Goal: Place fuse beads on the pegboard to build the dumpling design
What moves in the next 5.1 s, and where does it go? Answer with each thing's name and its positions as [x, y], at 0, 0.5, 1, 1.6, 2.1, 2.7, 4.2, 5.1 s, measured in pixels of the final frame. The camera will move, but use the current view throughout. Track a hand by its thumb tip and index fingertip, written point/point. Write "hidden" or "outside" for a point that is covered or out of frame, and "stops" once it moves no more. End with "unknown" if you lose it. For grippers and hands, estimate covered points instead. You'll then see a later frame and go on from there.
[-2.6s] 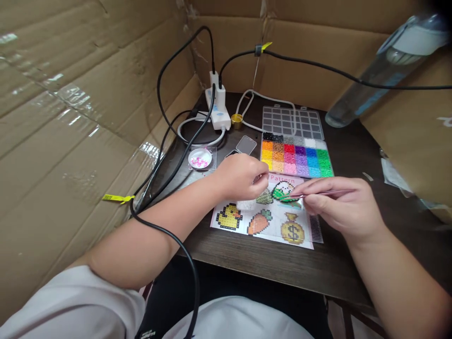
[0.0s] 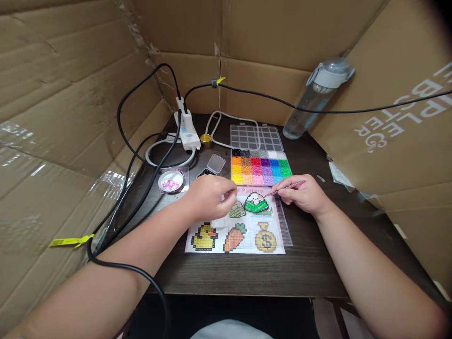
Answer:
pink tweezers: [284, 188] [284, 188] [283, 191] [249, 218] [247, 219] [249, 217] [283, 189] [286, 194]
right hand: [276, 192]/[272, 191] [275, 192]/[271, 191] [278, 193]/[275, 191] [236, 222]/[235, 222] [236, 223]/[234, 224] [234, 222]/[236, 221] [277, 191]/[273, 191] [282, 196]/[279, 196]

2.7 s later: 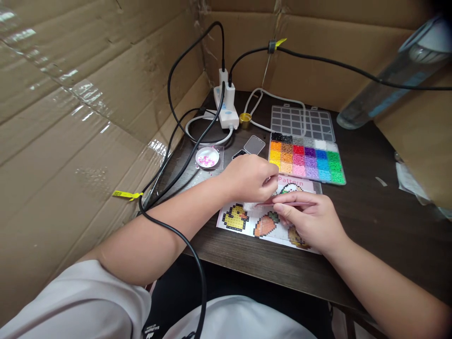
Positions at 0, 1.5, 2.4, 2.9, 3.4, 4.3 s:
pink tweezers: [288, 203] [331, 181] [334, 187] stops
right hand: [271, 205]/[271, 205] [323, 182]/[316, 182] [327, 189]/[323, 189] stops

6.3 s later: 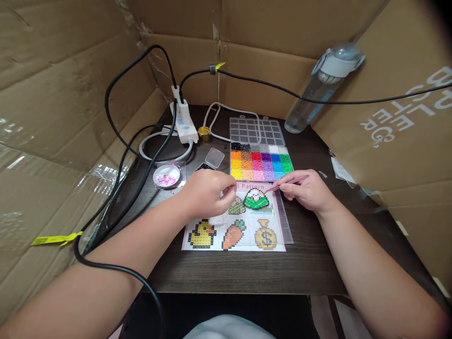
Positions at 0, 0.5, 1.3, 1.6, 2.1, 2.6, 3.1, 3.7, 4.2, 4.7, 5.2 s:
pink tweezers: [285, 184] [290, 177] [295, 173] [295, 170] [299, 170] [289, 194] [252, 231] [252, 223] [249, 220] [249, 220] [261, 209]
right hand: [277, 187]/[273, 186] [285, 178]/[282, 176] [303, 164]/[298, 167] [302, 165]/[299, 168] [299, 168]/[292, 170] [275, 202]/[276, 196] [240, 237]/[232, 234] [241, 224]/[233, 223] [240, 220]/[233, 221] [239, 219]/[233, 221] [252, 209]/[250, 207]

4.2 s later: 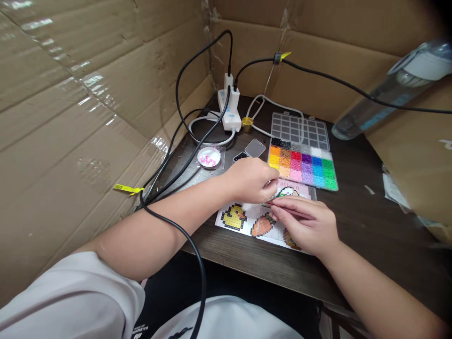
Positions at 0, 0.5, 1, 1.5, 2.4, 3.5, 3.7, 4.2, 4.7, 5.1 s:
pink tweezers: [287, 210] [286, 210] [302, 203] [336, 183] [329, 184] [309, 207] [293, 210] [288, 208] stops
right hand: [276, 209]/[270, 207] [275, 207]/[270, 207] [291, 200]/[290, 198] [319, 184]/[314, 182] [313, 185]/[308, 185] [295, 208]/[292, 206] [280, 210]/[275, 210] [276, 207]/[272, 207] stops

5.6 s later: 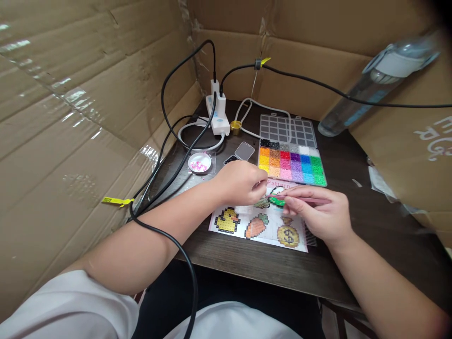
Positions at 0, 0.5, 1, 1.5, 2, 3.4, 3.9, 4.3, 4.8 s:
pink tweezers: [299, 200] [323, 180] [317, 182] [316, 182] [315, 182] [281, 206] [282, 208] stops
right hand: [286, 199]/[283, 198] [309, 181]/[306, 179] [304, 184]/[301, 184] [303, 184]/[302, 183] [303, 183]/[301, 183] [269, 207]/[268, 207] [269, 210]/[267, 208] [270, 210]/[267, 210] [270, 210]/[266, 214]

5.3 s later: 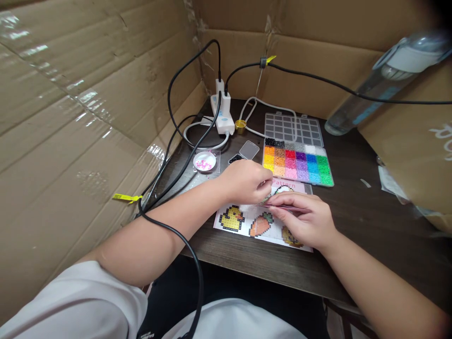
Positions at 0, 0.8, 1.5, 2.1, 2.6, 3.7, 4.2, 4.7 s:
pink tweezers: [284, 208] [282, 206] [325, 184] [326, 180] [320, 180] [328, 178] [325, 182] [323, 180]
left hand: [268, 184]/[264, 190] [268, 184]/[263, 190] [267, 181]/[263, 188] [265, 181]/[261, 188] [266, 181]/[262, 189] [275, 180]/[269, 181] [288, 188]/[286, 186] [286, 181]/[287, 183]
right hand: [272, 209]/[269, 209] [271, 208]/[269, 208] [311, 188]/[312, 185] [310, 184]/[308, 183] [308, 183]/[305, 183] [316, 180]/[317, 178] [320, 182]/[322, 181] [322, 181]/[325, 177]

